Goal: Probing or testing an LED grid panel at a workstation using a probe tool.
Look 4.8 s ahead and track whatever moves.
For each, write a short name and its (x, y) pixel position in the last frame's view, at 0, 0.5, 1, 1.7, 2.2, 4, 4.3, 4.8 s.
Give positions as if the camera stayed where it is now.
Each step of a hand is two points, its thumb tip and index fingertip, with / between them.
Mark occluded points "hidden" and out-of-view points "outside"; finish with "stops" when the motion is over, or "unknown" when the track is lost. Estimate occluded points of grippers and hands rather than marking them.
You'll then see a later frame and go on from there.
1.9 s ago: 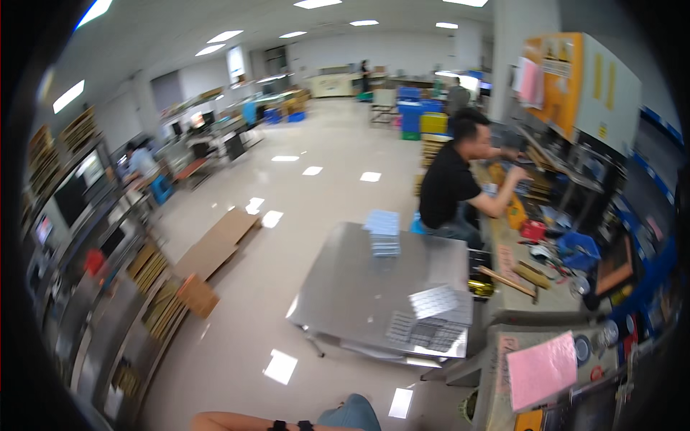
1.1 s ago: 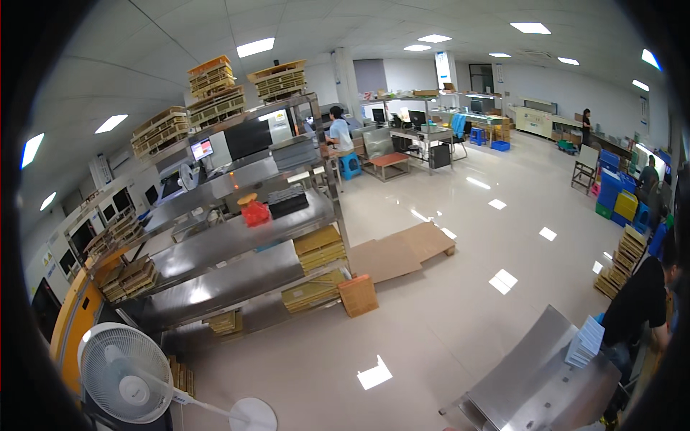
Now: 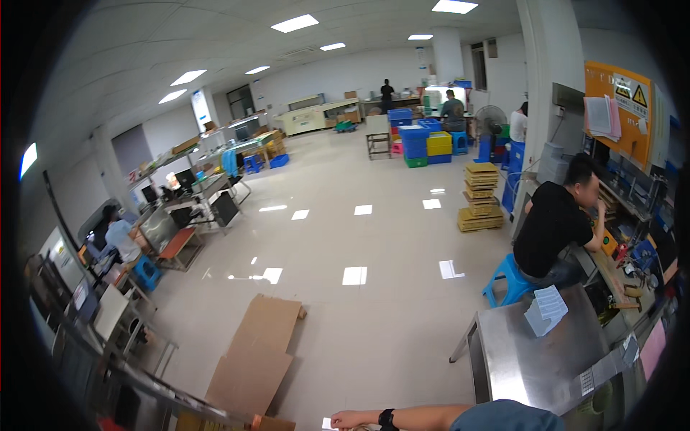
left hand: outside (304, 353)/(303, 358) (314, 273)/(315, 282) (305, 198)/(306, 205) (273, 192)/(277, 199) (234, 178)/(236, 181) (235, 179)/(237, 182) (236, 182)/(239, 185)
right hand: (335, 427)/(340, 429) (434, 364)/(435, 364) (403, 290)/(405, 292) (397, 264)/(400, 266) (321, 182)/(322, 184) (249, 166)/(250, 168) (239, 165)/(241, 166) (215, 164)/(216, 165)

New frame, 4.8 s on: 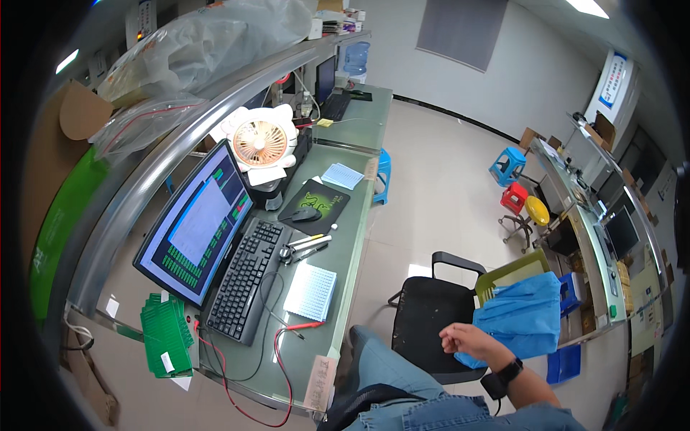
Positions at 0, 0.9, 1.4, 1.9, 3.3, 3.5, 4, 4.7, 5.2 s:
white LED grid panel: (310, 291) (310, 291) (310, 291) (310, 291) (310, 291) (304, 294) (292, 296) (294, 292) (296, 290)
white and yellow pen knife: (305, 239) (305, 239) (305, 239) (305, 239) (305, 239) (305, 239) (303, 242) (324, 220) (310, 252)
left hand: outside (415, 384)/(420, 385) (410, 396)/(413, 398) (369, 394)/(371, 399) (270, 314)/(271, 309) (286, 306)/(284, 304) (287, 307)/(284, 304) unknown
right hand: (449, 331)/(442, 336) (452, 263)/(450, 264) (418, 256)/(422, 259) (384, 258)/(376, 260) (337, 283)/(303, 275) (333, 283)/(301, 270) (317, 239)/(313, 235) (316, 236)/(314, 229) (296, 263)/(288, 257)

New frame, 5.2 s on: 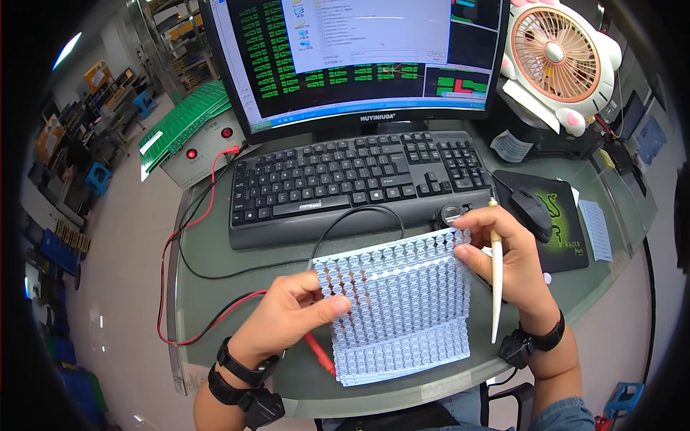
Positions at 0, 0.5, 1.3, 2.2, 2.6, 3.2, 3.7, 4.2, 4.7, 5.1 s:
white and yellow pen knife: (497, 269) (499, 263) (488, 262) (499, 267) (500, 272) (491, 269) (492, 272) (492, 275) (548, 262) (501, 276)
left hand: (347, 302)/(359, 286) (332, 277)/(338, 270) (335, 276)/(339, 266) (332, 290)/(332, 276) (333, 289)/(338, 273) (335, 287)/(341, 273) (344, 299)/(354, 272) (365, 316)/(363, 270) (365, 313)/(362, 265) (358, 314)/(358, 269)
right hand: (455, 255)/(457, 227) (462, 244)/(464, 220) (454, 242)/(454, 220) (465, 242)/(470, 225) (465, 247)/(473, 230) (459, 243)/(465, 229) (460, 245)/(467, 229) (459, 247)/(465, 231) (526, 234)/(498, 202) (443, 289)/(429, 262)

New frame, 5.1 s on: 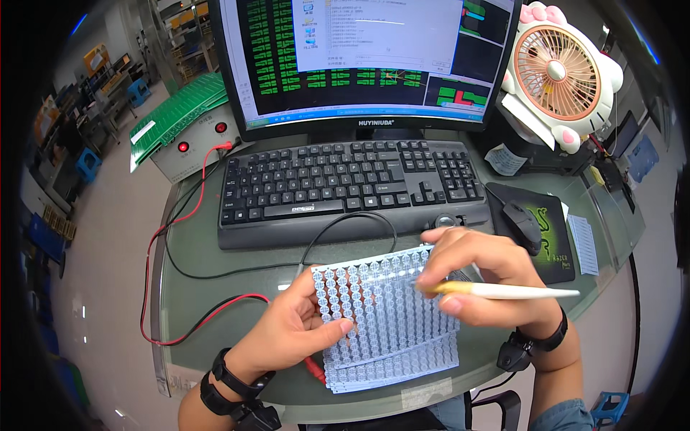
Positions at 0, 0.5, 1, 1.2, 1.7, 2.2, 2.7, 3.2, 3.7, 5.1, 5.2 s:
white LED grid panel: (386, 307) (389, 321) (389, 315) (389, 315) (389, 312) (392, 317) (388, 325) (388, 327) (378, 293) (364, 331) (357, 335)
white and yellow pen knife: (498, 291) (463, 258) (454, 232) (450, 232) (463, 239) (482, 292) (455, 259) (450, 260) (453, 327) (456, 343) (451, 351)
left hand: (352, 323)/(352, 277) (352, 334)/(352, 281) (353, 331)/(354, 283) (353, 331)/(356, 284) (353, 326)/(354, 276) (353, 328)/(357, 266) (356, 332)/(359, 282) (355, 334)/(358, 284) (344, 309)/(342, 261) (322, 329)/(325, 304) (318, 333)/(322, 311)
right hand: (442, 302)/(429, 275) (403, 295)/(393, 277) (396, 276)/(399, 264) (394, 275)/(400, 266) (396, 280)/(407, 265) (413, 304)/(421, 278) (393, 296)/(408, 282) (389, 297)/(405, 284) (395, 320)/(396, 304) (405, 342)/(402, 318) (400, 350)/(397, 326)

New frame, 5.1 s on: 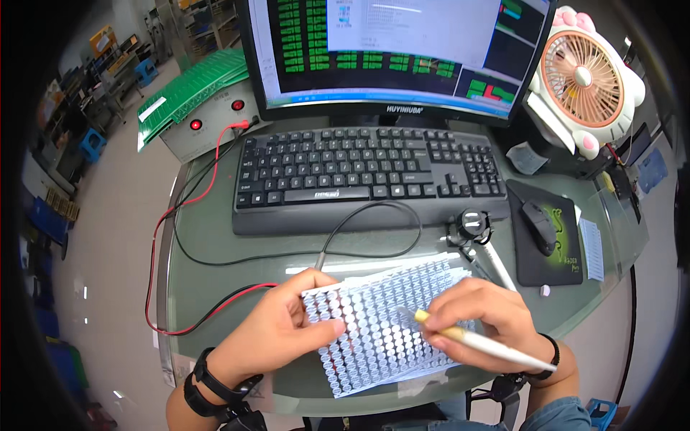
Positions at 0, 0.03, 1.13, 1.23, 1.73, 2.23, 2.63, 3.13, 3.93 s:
white LED grid panel: (386, 326) (378, 330) (373, 335) stops
white and yellow pen knife: (481, 343) (475, 350) (402, 393) (401, 392) (402, 392) (417, 395) (462, 366) (434, 356) (435, 331)
red test probe with lead: hidden hidden hidden hidden hidden hidden (282, 325) (234, 275) (224, 285)
gray test probe with black lead: (320, 263) (320, 263) (320, 263) (320, 263) (320, 263) (320, 263) (292, 263) (262, 263) (255, 247)
left hand: (342, 324)/(345, 297) (338, 328)/(340, 304) (332, 340)/(326, 341) (332, 338)/(327, 340) (333, 334)/(329, 341) (331, 336)/(325, 340) (293, 305)/(286, 308) (311, 306)/(306, 303) (222, 278)/(210, 273)
right hand: (429, 340)/(430, 316) (424, 348)/(425, 325) (359, 370)/(368, 360) (359, 369)/(368, 361) (361, 369)/(369, 360) (362, 368)/(371, 357) (395, 363)/(407, 342) (385, 349)/(380, 332) (386, 337)/(382, 315)

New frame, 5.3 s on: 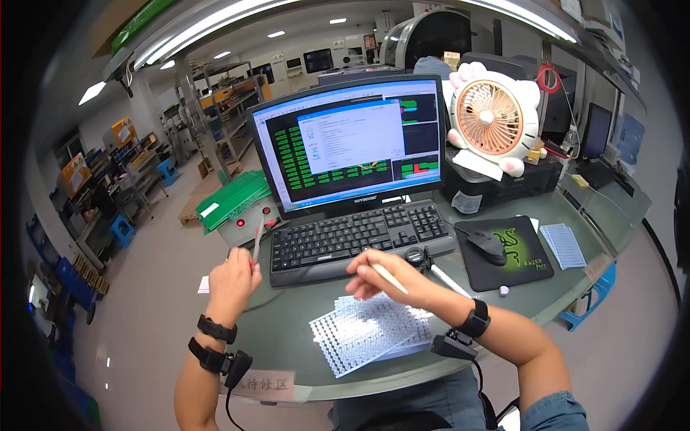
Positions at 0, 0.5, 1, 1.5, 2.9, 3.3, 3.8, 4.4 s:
white LED grid panel: (364, 332) (364, 332) (364, 332) (364, 332) (377, 321) (382, 320) stops
white and yellow pen knife: (388, 277) (394, 221) (412, 226) (452, 216) (414, 283) (424, 281) (427, 282) (429, 263)
red test probe with lead: (254, 259) (316, 256) (394, 251) (427, 206) (504, 222) stops
gray test probe with black lead: (259, 237) (367, 224) (389, 220) (430, 200) (471, 220) hidden hidden hidden
left hand: (258, 269)/(249, 265) (366, 249)/(355, 246) (393, 265)/(397, 248) (388, 280)/(398, 246) (339, 306)/(337, 311) (340, 306)/(348, 312) (341, 310)/(351, 309) (342, 311)/(352, 300)
right hand: (360, 271)/(352, 273) (372, 223)/(369, 218) (388, 228)/(386, 222) (437, 216)/(426, 203) (397, 300)/(391, 276) (404, 298)/(401, 277) (406, 300)/(403, 277) (412, 271)/(407, 255)

